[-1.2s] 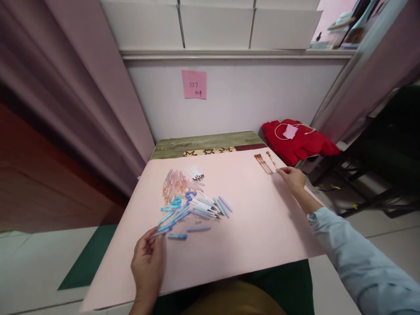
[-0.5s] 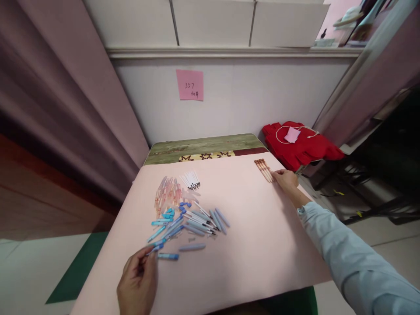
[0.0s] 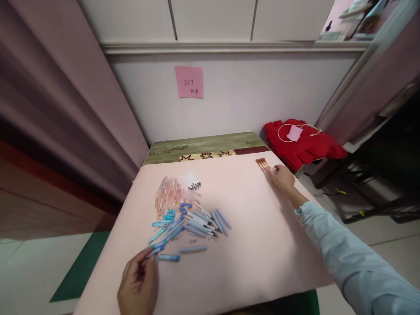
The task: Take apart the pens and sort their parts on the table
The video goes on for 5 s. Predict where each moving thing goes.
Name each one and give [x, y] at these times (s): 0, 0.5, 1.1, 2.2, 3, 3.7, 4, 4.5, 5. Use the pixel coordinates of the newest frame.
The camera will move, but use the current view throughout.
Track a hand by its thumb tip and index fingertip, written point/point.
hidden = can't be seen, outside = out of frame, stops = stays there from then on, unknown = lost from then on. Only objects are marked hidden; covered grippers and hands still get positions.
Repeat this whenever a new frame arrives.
brown-capped beige pen: [268, 167] [266, 166] [265, 168] [263, 180] [266, 190] stops
bunch of brown-capped beige pens: [263, 167] [262, 166] [261, 168] [258, 181] [261, 190] stops
left hand: [155, 257]/[150, 250] [157, 259]/[152, 252] [156, 259]/[153, 253] [154, 262]/[150, 254] [156, 266]/[157, 258] [133, 271]/[123, 257] [135, 269]/[127, 258] [121, 259]/[123, 255] [140, 260]/[142, 262]
right hand: [268, 169]/[275, 168] [264, 172]/[271, 169] [264, 174]/[270, 171] [264, 180]/[271, 178] [243, 239]/[243, 238] [232, 213]/[234, 216] [233, 207]/[233, 208] [232, 209]/[232, 209] [232, 210]/[232, 211]

